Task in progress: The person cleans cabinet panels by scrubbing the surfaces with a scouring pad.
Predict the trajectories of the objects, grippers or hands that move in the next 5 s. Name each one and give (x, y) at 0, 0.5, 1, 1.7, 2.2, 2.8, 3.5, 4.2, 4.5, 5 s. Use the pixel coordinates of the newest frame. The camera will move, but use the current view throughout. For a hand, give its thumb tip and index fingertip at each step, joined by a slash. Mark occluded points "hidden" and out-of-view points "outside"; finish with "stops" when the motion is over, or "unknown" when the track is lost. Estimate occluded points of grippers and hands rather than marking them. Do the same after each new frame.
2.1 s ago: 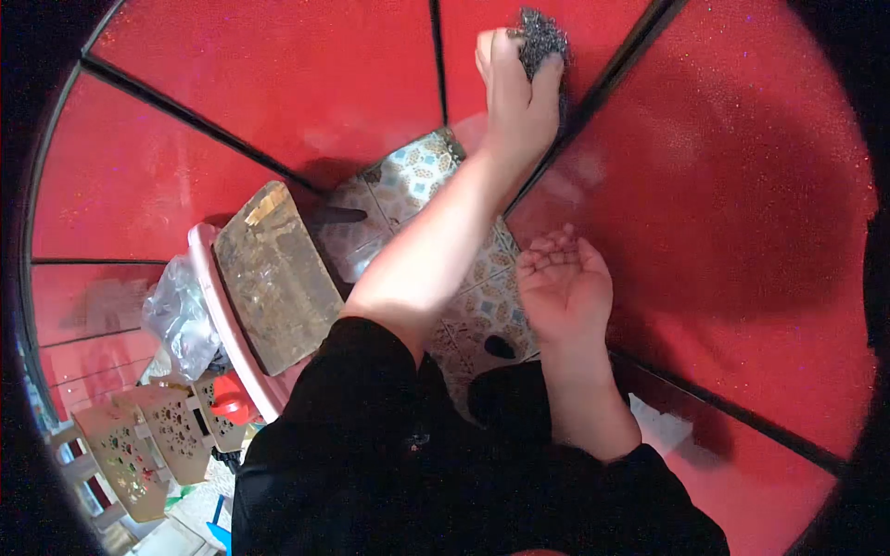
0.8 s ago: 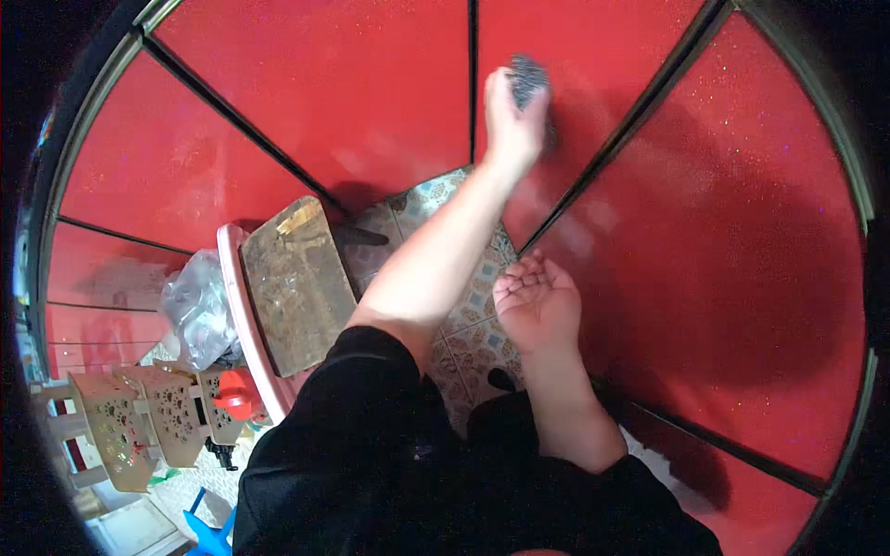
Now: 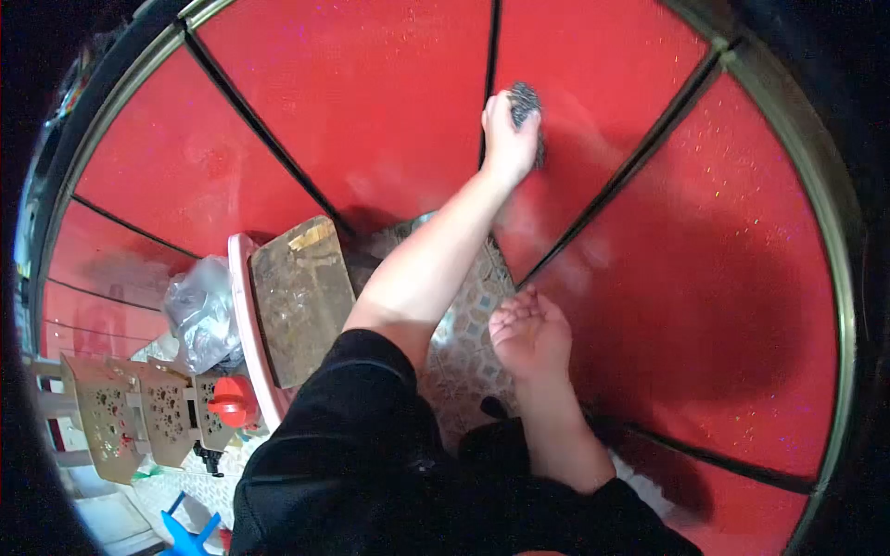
steel wool scouring pad: (524, 106) (531, 47) (616, 41) (704, 78) (700, 69) (722, 167) (796, 336) (786, 330) (668, 139) (662, 107)
left hand: (539, 117)/(533, 106) (562, 65)/(552, 53) (617, 55)/(606, 34) (698, 101)/(695, 78) (694, 88)/(688, 70) (706, 169)/(710, 164) (751, 270)/(772, 275) (757, 307)/(764, 305) (662, 152)/(659, 147) (658, 119)/(657, 103)
right hand: (535, 301)/(531, 297) (535, 293)/(533, 289) (520, 295)/(522, 291) (530, 300)/(531, 297) (525, 298)/(522, 300) (529, 301)/(524, 304) (532, 304)/(522, 297) (500, 304)/(482, 299) (513, 305)/(502, 299) (507, 303)/(502, 301)

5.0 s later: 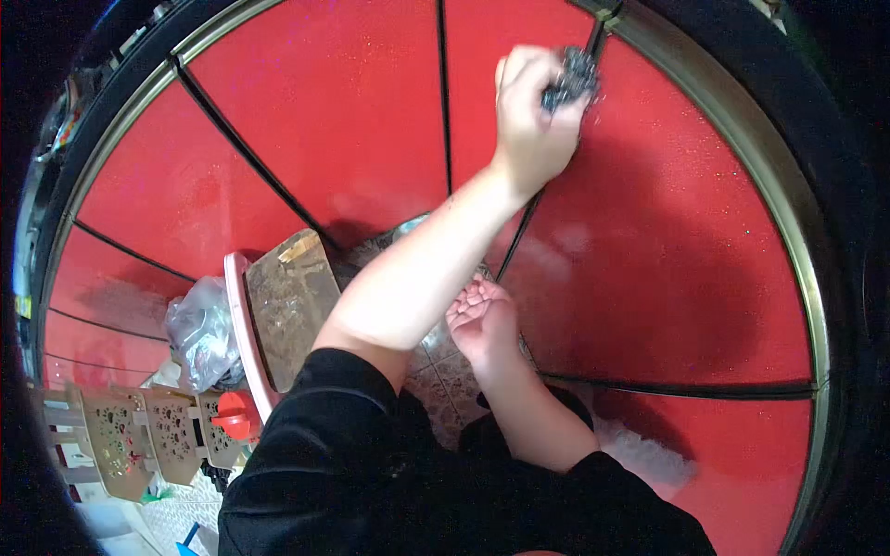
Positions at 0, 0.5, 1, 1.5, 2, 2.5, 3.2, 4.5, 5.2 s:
steel wool scouring pad: (573, 79) (520, 164) (508, 138) (533, 35) (455, 82) (457, 135) (464, 72) (458, 101) (444, 30)
left hand: (574, 90)/(566, 76) (530, 174)/(522, 162) (515, 139)/(509, 131) (541, 55)/(520, 45) (467, 79)/(459, 71) (466, 130)/(459, 124) (477, 76)/(469, 64) (471, 96)/(463, 90) (457, 29)/(448, 27)
right hand: (478, 282)/(474, 280) (483, 279)/(480, 278) (494, 275)/(493, 273) (497, 275)/(495, 273) (508, 284)/(504, 279) (508, 283)/(504, 279) (504, 280)/(500, 276) (492, 277)/(490, 274) (495, 270)/(490, 270)

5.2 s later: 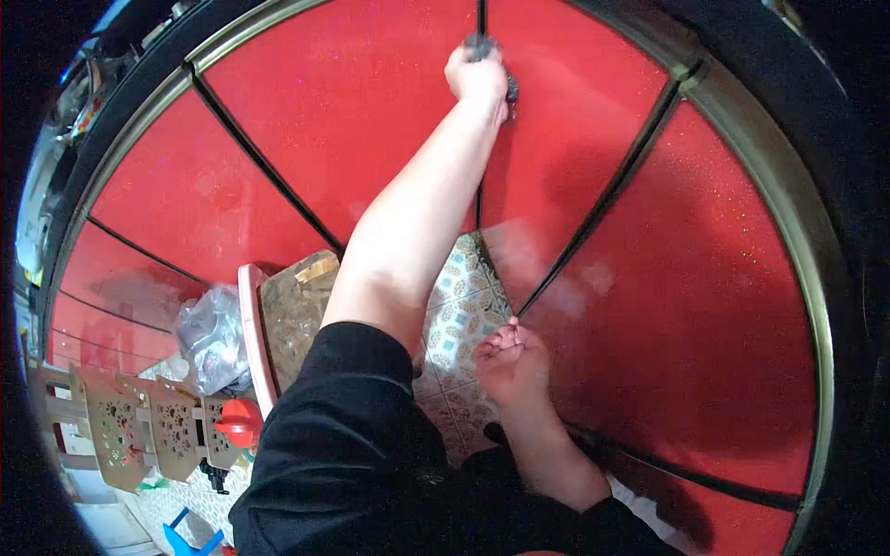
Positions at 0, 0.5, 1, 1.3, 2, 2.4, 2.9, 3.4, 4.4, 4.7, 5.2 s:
steel wool scouring pad: (485, 56) (494, 3) outside (532, 123) (469, 307) (446, 287) (465, 128) (473, 160) (469, 165) (473, 162) (490, 234)
left hand: (499, 56)/(490, 52) outside (509, 11)/(499, 4) (540, 124)/(530, 113) (475, 276)/(478, 284) (432, 269)/(455, 280) (421, 274)/(415, 263) (425, 275)/(419, 265) (423, 284)/(418, 280) (422, 280)/(418, 275) (420, 277)/(416, 272)
right hand: (517, 325)/(512, 323) (517, 327)/(517, 325) (506, 322)/(505, 321) (502, 320)/(501, 319) (451, 335)/(451, 305) (462, 302)/(453, 282) (475, 133)/(478, 130) (477, 176)/(481, 177) (474, 180)/(477, 178) (479, 179)/(485, 178) (495, 235)/(499, 233)

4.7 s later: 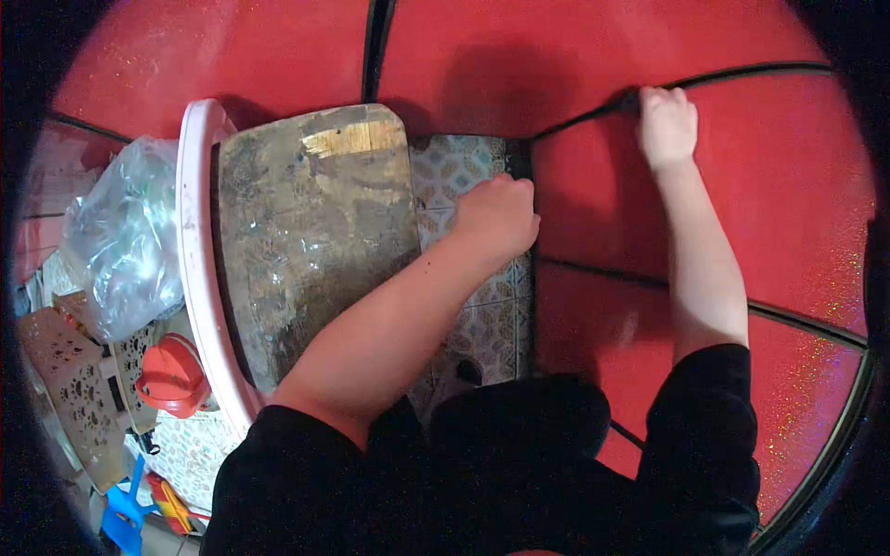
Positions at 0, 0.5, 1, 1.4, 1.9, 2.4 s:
steel wool scouring pad: (634, 101) (596, 183) (592, 211) (597, 166) hidden hidden
right hand: (632, 126)/(633, 126) (604, 190)/(607, 188) (603, 199)/(604, 203) (592, 194)/(595, 192) (578, 200)/(584, 200) (561, 189)/(564, 187)

